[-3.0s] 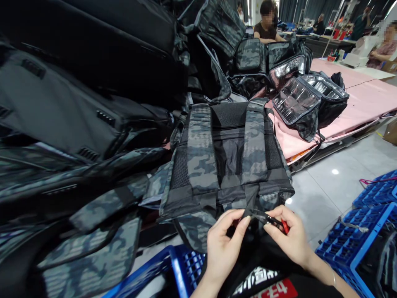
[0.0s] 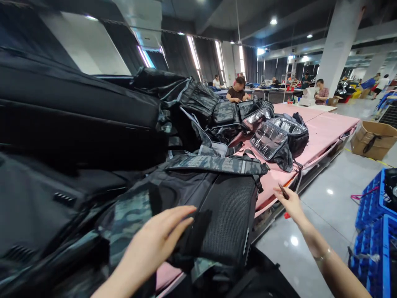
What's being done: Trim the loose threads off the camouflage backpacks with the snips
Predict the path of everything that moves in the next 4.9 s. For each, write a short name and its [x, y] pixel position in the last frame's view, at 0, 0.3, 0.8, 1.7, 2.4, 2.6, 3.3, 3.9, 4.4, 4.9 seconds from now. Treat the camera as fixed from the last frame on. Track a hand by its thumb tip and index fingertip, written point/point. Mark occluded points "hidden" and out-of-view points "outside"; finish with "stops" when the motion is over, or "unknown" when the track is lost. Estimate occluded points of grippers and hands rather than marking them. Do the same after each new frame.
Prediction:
camouflage backpack with black mesh back: [202, 207] [202, 207] [192, 214] [195, 213] [156, 208] [165, 204] [167, 203] [150, 215] [175, 207] [143, 219]
black thread snips with red ribbon: [284, 193] [265, 191] [269, 196] [255, 207] [227, 221] [231, 218] [221, 225] [241, 245] [234, 252] [231, 235]
left hand: [190, 223]/[194, 211] [186, 272]/[192, 250] outside/[181, 281] [187, 297]/outside [197, 275]/[205, 267] [200, 272]/[207, 261] [209, 253]/[212, 263] [124, 252]/[150, 248] [75, 297]/[64, 291] [170, 295]/[182, 279]
right hand: [275, 193]/[274, 190] [255, 192]/[257, 186] [261, 198]/[255, 205] [253, 201]/[252, 208] [208, 233]/[216, 235] [211, 230]/[222, 233] [207, 238]/[219, 237] [226, 247]/[223, 260] [227, 254]/[223, 264] [220, 239]/[220, 245]

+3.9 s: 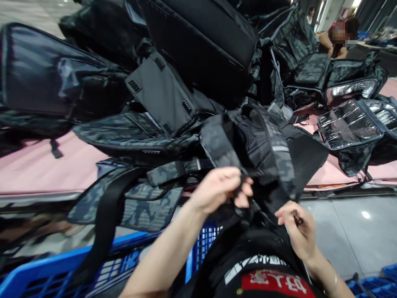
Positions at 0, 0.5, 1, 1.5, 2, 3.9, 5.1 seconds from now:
camouflage backpack with black mesh back: [267, 161] [262, 155] [250, 154] [251, 156] [248, 157] [301, 176] [294, 156]
black thread snips with red ribbon: [297, 219] [282, 215] [286, 202] [285, 204] [279, 196] outside [268, 181]
left hand: [234, 173]/[242, 177] [192, 169]/[188, 163] [238, 210]/[244, 204] [194, 154]/[196, 151] [232, 177]/[232, 180] [227, 167]/[231, 175] [225, 172]/[226, 177]
right hand: [282, 210]/[276, 217] [277, 212]/[271, 216] [277, 199]/[273, 202] [275, 199]/[273, 202] [274, 197]/[273, 189] [392, 207]/[393, 204] [260, 185]/[257, 177]

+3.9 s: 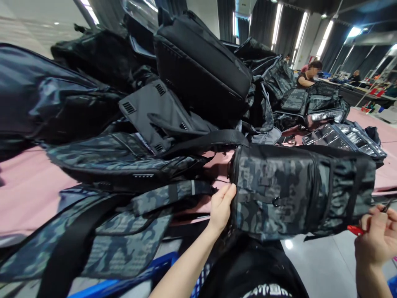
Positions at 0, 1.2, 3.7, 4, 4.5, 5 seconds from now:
camouflage backpack with black mesh back: [301, 190] [294, 173] [291, 170] [292, 175] [292, 173] [294, 172]
black thread snips with red ribbon: [383, 211] [275, 197] [298, 185] [309, 187] [308, 186] [297, 186]
right hand: [373, 211]/[374, 209] [269, 201]/[265, 194] [294, 186]/[293, 182] [302, 186]/[303, 180] [303, 186]/[303, 180] [294, 188]/[292, 182]

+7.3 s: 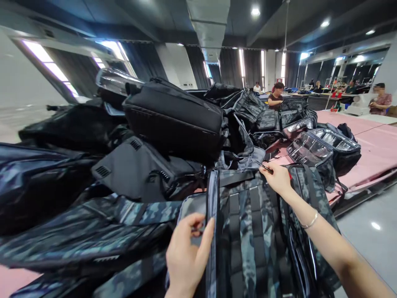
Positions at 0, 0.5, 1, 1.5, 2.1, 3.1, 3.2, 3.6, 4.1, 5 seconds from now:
camouflage backpack with black mesh back: [264, 232] [266, 228] [268, 232] [270, 230] [273, 232] [271, 236] [272, 236] [272, 236] [275, 228] [260, 193]
black thread snips with red ribbon: [266, 169] [267, 170] [269, 182] [258, 212] [253, 202] [258, 207] [256, 211] [254, 209] [298, 226] [297, 213]
left hand: [212, 224]/[205, 220] [250, 200]/[250, 206] [233, 197]/[238, 197] [230, 199]/[235, 201] [230, 202]/[232, 194] [228, 205]/[228, 208] [229, 205]/[228, 208] [229, 206]/[228, 209] [231, 181]/[229, 190] [226, 221]/[230, 217]
right hand: [261, 169]/[263, 174] [263, 168]/[264, 171] [266, 184]/[262, 184] [252, 213]/[254, 216] [241, 207]/[247, 209] [250, 212]/[251, 202] [248, 215]/[250, 208] [247, 213]/[247, 208] [293, 231]/[291, 226] [293, 214]/[295, 208]

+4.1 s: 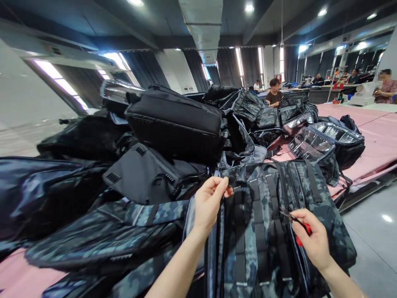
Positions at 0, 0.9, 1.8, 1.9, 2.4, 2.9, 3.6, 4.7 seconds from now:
camouflage backpack with black mesh back: [273, 223] [261, 190] [258, 187] [258, 186] [257, 186] [256, 186] [256, 188] [261, 186]
black thread snips with red ribbon: [297, 220] [299, 208] [269, 225] [265, 227] [255, 242] [257, 242] [259, 235] [266, 220]
left hand: [228, 180]/[227, 189] [229, 219]/[232, 215] [233, 238]/[235, 236] [233, 240]/[235, 239] [231, 244]/[234, 245] [232, 244]/[235, 245] [233, 230]/[233, 235] [243, 214]/[245, 218]
right hand: [292, 225]/[290, 221] [295, 210]/[296, 204] unknown

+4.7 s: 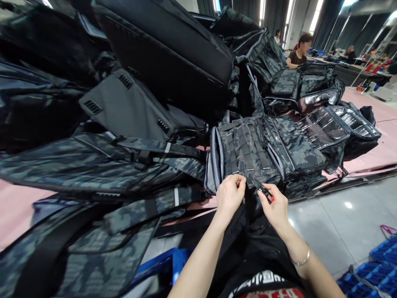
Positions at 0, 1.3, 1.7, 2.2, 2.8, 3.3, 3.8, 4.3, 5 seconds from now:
camouflage backpack with black mesh back: [267, 157] [264, 157] [262, 158] [263, 159] [262, 159] [263, 159] [262, 157] [258, 161] [259, 161]
black thread snips with red ribbon: [265, 191] [292, 181] [287, 178] [284, 179] [301, 181] [318, 191] [315, 194] [288, 221] [280, 213]
left hand: [242, 180]/[244, 184] [256, 174]/[257, 170] [266, 145]/[262, 143] [248, 144]/[254, 139] [254, 160]/[264, 156] [236, 206]/[237, 203] [240, 188]/[233, 187] [250, 199]/[248, 193] [262, 198]/[261, 201]
right hand: [261, 193]/[261, 188] [292, 185]/[287, 181] [280, 176]/[282, 173] [279, 179]/[280, 177] [296, 177]/[292, 178] [312, 190]/[313, 183] [310, 193]/[309, 189] [284, 224]/[283, 214] [277, 213]/[276, 210]

